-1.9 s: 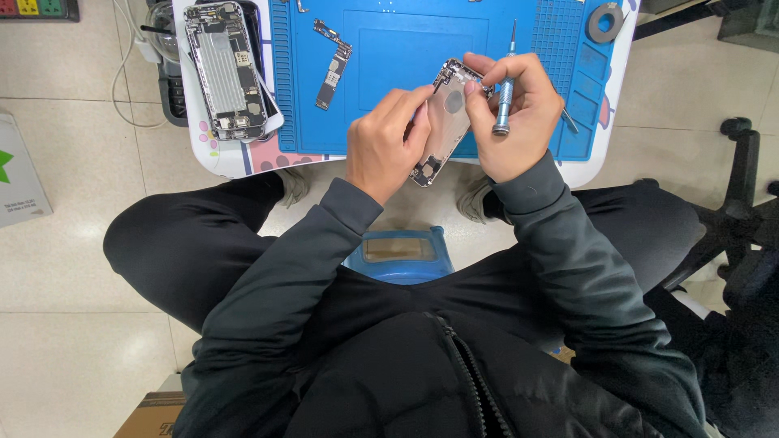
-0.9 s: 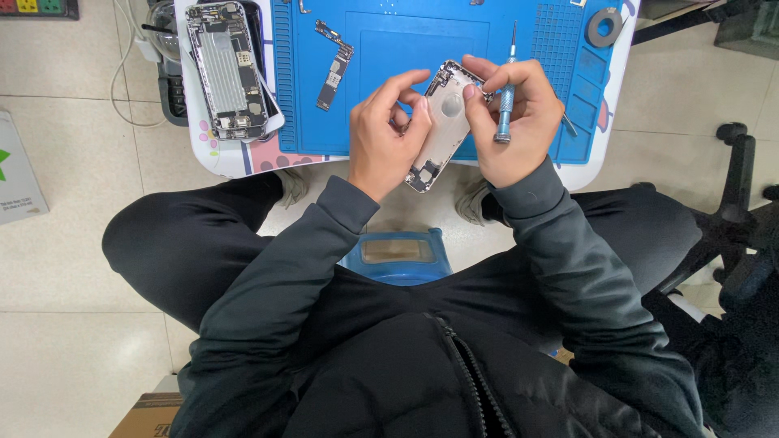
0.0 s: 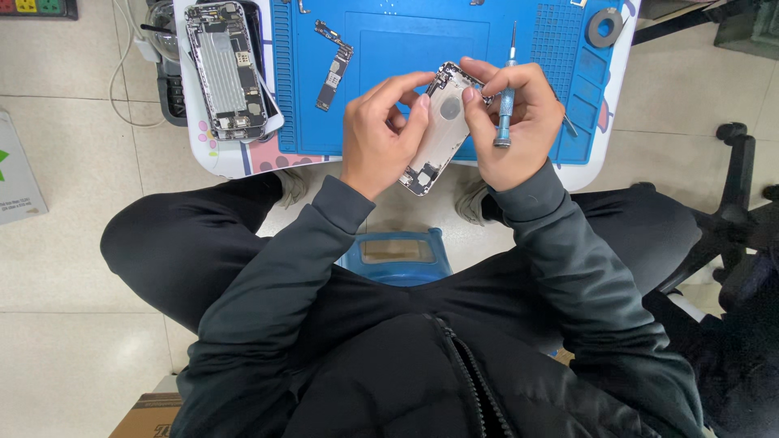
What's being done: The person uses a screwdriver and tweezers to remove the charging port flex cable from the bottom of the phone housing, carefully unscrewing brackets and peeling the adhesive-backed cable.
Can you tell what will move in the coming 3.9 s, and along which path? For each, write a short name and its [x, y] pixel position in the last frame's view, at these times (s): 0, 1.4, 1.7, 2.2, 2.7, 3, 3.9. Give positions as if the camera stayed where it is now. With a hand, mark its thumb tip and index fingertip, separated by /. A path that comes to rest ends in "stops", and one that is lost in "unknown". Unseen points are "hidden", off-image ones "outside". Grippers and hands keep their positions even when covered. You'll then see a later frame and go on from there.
silver phone rear housing: [442, 128] [443, 123] [442, 123] [445, 122] [436, 118] [422, 116] [421, 107]
light blue precision screwdriver: [506, 95] [520, 98] [515, 97] [515, 97] [512, 88] [558, 53] [517, 82]
left hand: [424, 99]/[434, 80] [423, 103]/[432, 85] [424, 101]/[431, 91] [425, 102]/[436, 96] [417, 96]/[418, 79] [411, 91]/[416, 81] [414, 82]/[417, 79]
right hand: [471, 91]/[486, 93] [479, 94]/[498, 100] [475, 93]/[491, 98] [475, 92]/[493, 98] [455, 115]/[493, 78] [537, 76]/[522, 67] [506, 79]/[521, 67]

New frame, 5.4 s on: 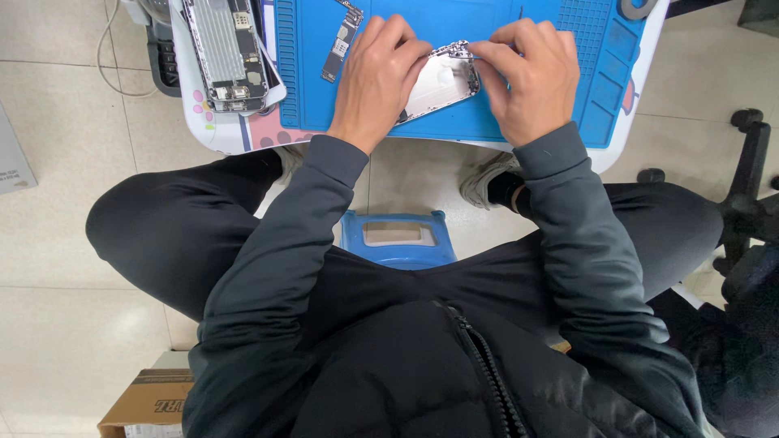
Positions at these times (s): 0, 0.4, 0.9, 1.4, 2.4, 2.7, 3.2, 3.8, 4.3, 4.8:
metal tweezers: [477, 56] [465, 52] [458, 52] [461, 51] [461, 42] stops

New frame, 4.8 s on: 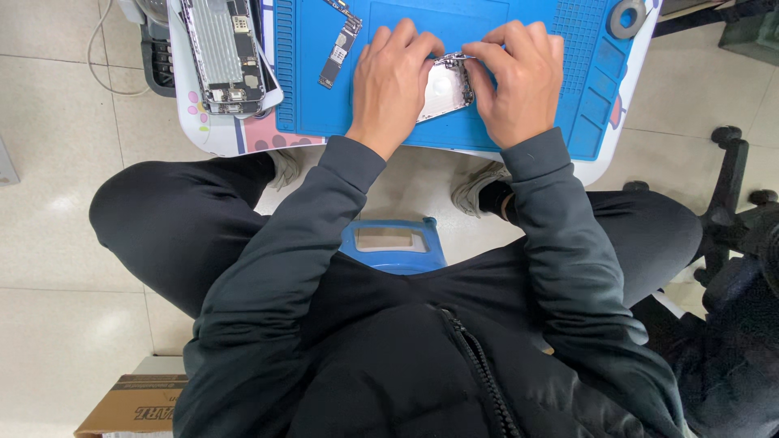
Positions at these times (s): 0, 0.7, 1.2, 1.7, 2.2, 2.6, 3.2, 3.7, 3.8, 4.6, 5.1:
silver phone rear housing: [438, 90] [438, 91] [439, 90] [443, 90] [445, 90] [440, 93] [458, 68] stops
light blue precision screwdriver: hidden hidden [512, 82] [512, 82] [512, 82] [538, 53] [535, 64] [633, 108] [668, 108] [693, 82] [690, 73]
metal tweezers: [467, 57] [467, 58] [505, 47] [569, 56] [579, 54] stops
left hand: [429, 59]/[433, 55] [429, 60]/[433, 58] [429, 60]/[423, 64] [424, 60]/[423, 60] [430, 60]/[424, 64] [438, 54]/[438, 52] [445, 48]/[452, 13] [479, 112]/[488, 95] [481, 127]/[491, 112] [478, 105]/[491, 93] [488, 117]/[496, 95]
right hand: [471, 52]/[467, 47] [471, 51]/[468, 48] [497, 44]/[499, 35] [564, 58]/[569, 57] [497, 82]/[513, 103] [516, 70]/[525, 88] [506, 85]/[508, 77] [529, 124]/[529, 99] [532, 116]/[502, 115] [522, 105]/[516, 114] [526, 91]/[521, 104]

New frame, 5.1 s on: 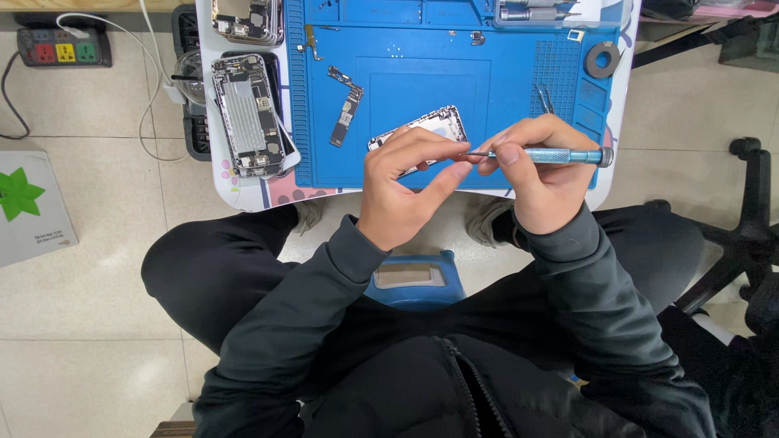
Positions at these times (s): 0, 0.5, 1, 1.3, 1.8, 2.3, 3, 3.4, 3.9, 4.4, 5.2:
silver phone rear housing: [424, 131] [424, 131] [424, 131] [424, 131] [424, 131] [434, 141] [434, 143] [454, 152] [482, 196] [474, 189] [449, 170]
light blue precision screwdriver: [545, 156] [553, 160] [542, 163] [539, 163] [559, 160] [587, 144] [548, 149] [559, 139] [560, 122] [547, 132] [494, 164]
left hand: [467, 165]/[471, 147] [460, 157]/[465, 152] [463, 160]/[467, 156] [462, 159]/[467, 157] [462, 156]/[447, 105] [409, 130]/[413, 119] [410, 119]/[408, 121] [422, 131]/[426, 129] [463, 170]/[471, 160] [461, 161]/[472, 145] [429, 142]/[441, 110]
right hand: [499, 140]/[498, 151] [508, 143]/[504, 156] [497, 147]/[496, 159] [494, 148]/[493, 160] [519, 136]/[513, 142] [533, 123]/[540, 129] [523, 130]/[503, 116] [537, 119]/[516, 98] [535, 113]/[525, 87] [532, 120]/[525, 98] [506, 142]/[505, 143]

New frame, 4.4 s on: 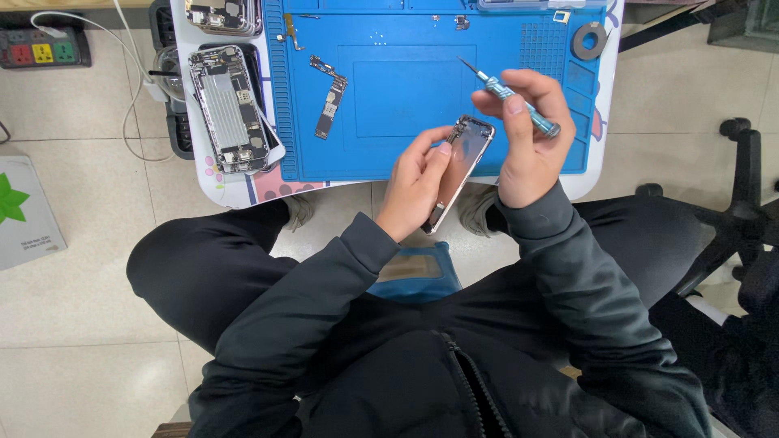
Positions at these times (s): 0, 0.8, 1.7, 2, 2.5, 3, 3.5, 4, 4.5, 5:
silver phone rear housing: [458, 174] [428, 154] [427, 158] [425, 158] [415, 148] [417, 152] stops
light blue precision screwdriver: [514, 101] [485, 131] [473, 135] [472, 135] [468, 120] [470, 120] [466, 120] stops
left hand: [445, 147]/[457, 130] [411, 128]/[422, 94] [412, 130]/[423, 96] [411, 131]/[423, 96] [395, 120]/[408, 82] [400, 131]/[403, 81] stops
right hand: [513, 100]/[506, 77] [488, 124]/[488, 125] [472, 131]/[473, 136] [472, 129]/[473, 132] [481, 121]/[488, 119] [489, 115]/[491, 116] [490, 114]/[486, 112] [466, 123]/[476, 117] [468, 118]/[474, 129] [473, 115]/[473, 134]

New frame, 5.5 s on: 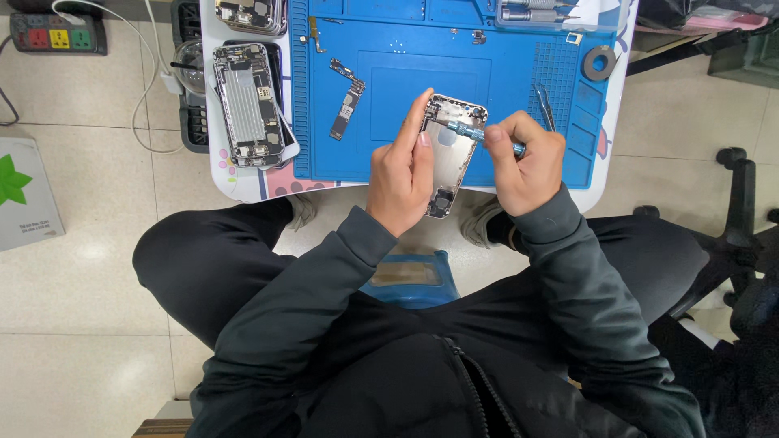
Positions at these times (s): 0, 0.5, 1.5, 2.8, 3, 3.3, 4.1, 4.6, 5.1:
silver phone rear housing: [449, 155] [447, 154] [453, 169] [443, 165] [441, 160] [444, 163] [462, 143] [465, 119] [471, 111]
light blue precision screwdriver: [480, 135] [477, 134] [489, 145] [476, 138] [477, 129] [485, 130] [512, 100] [516, 80] [522, 85]
left hand: [419, 137]/[429, 91] [418, 137]/[429, 93] [426, 146]/[438, 102] [415, 140]/[423, 101] [414, 134]/[422, 92] [417, 137]/[429, 93] [435, 111]/[451, 61] [431, 91]/[442, 32] [440, 87]/[453, 30]
right hand: [489, 125]/[487, 145] [485, 123]/[483, 140] [480, 140]/[493, 146] [470, 137]/[483, 145] [469, 124]/[488, 136] [480, 117]/[489, 135] [495, 95]/[512, 102] [528, 75]/[537, 61] [528, 80]/[531, 74]

